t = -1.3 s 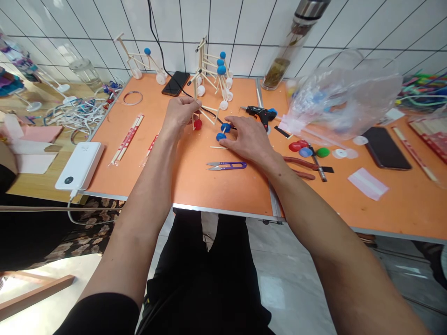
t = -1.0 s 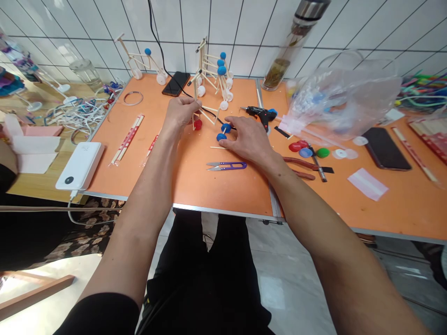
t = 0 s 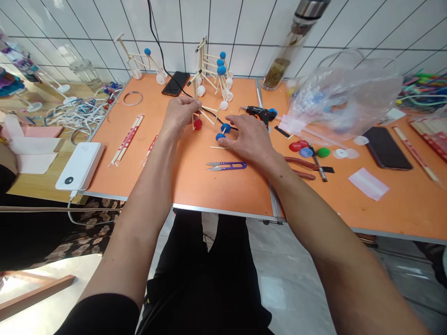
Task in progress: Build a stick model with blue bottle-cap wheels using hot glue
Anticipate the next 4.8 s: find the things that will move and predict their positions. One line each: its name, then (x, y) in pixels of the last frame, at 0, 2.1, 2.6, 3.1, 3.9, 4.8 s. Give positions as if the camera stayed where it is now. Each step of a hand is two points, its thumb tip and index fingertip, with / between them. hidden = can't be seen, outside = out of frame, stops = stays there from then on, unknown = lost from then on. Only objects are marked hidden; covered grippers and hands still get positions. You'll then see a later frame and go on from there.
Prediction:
wooden stick frame with red cap: (201, 113) hidden (195, 107) (190, 113) (191, 114) (181, 115)
right hand: (222, 137)/(223, 119) (242, 117)/(241, 112) (242, 115)/(241, 112) (242, 117)/(241, 114) (240, 117)/(238, 113) (298, 85)/(279, 80)

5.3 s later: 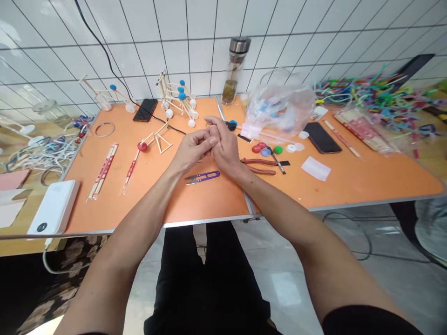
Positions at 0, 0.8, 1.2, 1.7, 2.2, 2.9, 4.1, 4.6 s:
plain wooden stick: hidden hidden hidden (214, 107) (216, 130) (214, 130) (219, 126) (199, 130)
left hand: (222, 136)/(208, 146) (173, 120)/(175, 126) (175, 122)/(176, 128) (200, 126)/(199, 127) (211, 136)/(208, 143) (206, 135)/(204, 142) (202, 135)/(202, 140) (188, 120)/(186, 130)

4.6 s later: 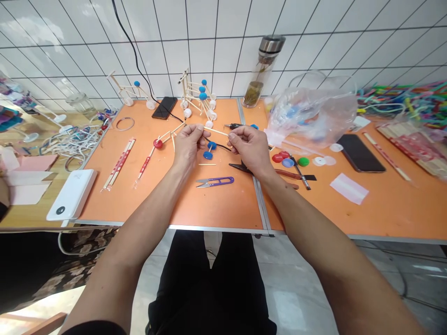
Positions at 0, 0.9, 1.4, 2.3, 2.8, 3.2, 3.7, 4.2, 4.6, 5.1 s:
plain wooden stick: (217, 132) (211, 132) (192, 106) (197, 103) (200, 105) stops
left hand: (206, 121)/(203, 131) (212, 124)/(205, 132) (189, 102)/(187, 107) (195, 99)/(194, 99) (199, 101)/(198, 103) (197, 102)/(199, 103) stops
right hand: (226, 134)/(230, 138) (225, 143)/(222, 145) (231, 139)/(225, 142) stops

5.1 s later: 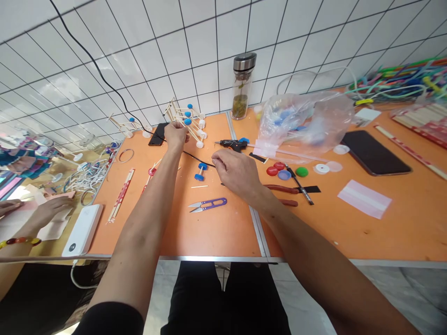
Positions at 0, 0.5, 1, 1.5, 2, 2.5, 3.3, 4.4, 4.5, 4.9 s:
plain wooden stick: (189, 129) (189, 130) (189, 131) (189, 130) (186, 133) (189, 147) (197, 182) (187, 166) stops
red-handled pliers: (277, 193) (277, 193) (277, 193) (277, 193) (277, 193) (277, 193) (277, 193) (277, 193) (254, 190) (261, 187)
left hand: (186, 130)/(185, 130) (187, 131)/(186, 131) (187, 130)/(186, 130) (187, 130)/(186, 130) (182, 131)/(180, 130) (187, 135)/(184, 136) (208, 175)/(204, 176) (189, 163)/(186, 166) stops
right hand: (218, 159)/(214, 164) (218, 158)/(214, 164) (218, 159)/(214, 164) (218, 159)/(214, 164) (219, 159)/(215, 163) (220, 156)/(215, 159) (196, 166)/(208, 167) (265, 196)/(268, 189) (265, 196)/(271, 189) (259, 197)/(261, 195)

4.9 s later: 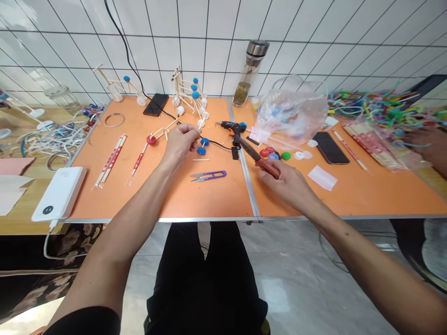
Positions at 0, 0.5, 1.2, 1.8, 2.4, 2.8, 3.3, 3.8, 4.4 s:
plain wooden stick: (199, 135) (196, 131) (201, 125) (202, 127) (200, 128) (200, 131) (201, 131) (210, 139) (225, 150)
red-handled pliers: (260, 160) (235, 112) (215, 131) (213, 132) (212, 133) (213, 134) (213, 134) (221, 139) (234, 151)
left hand: (201, 132)/(198, 134) (200, 127)/(196, 131) (203, 125)/(200, 130) (202, 129)/(200, 133) (202, 130)/(198, 135) (203, 132)/(199, 135) (204, 132)/(199, 136) (212, 136)/(208, 140) (228, 143)/(222, 149)
right hand: (257, 169)/(256, 170) (227, 128)/(224, 135) (217, 143)/(212, 139) (219, 141)/(211, 137) (218, 141)/(212, 137) (219, 141)/(212, 138) (221, 142)/(212, 140) (224, 149)/(225, 151) (234, 158)/(242, 163)

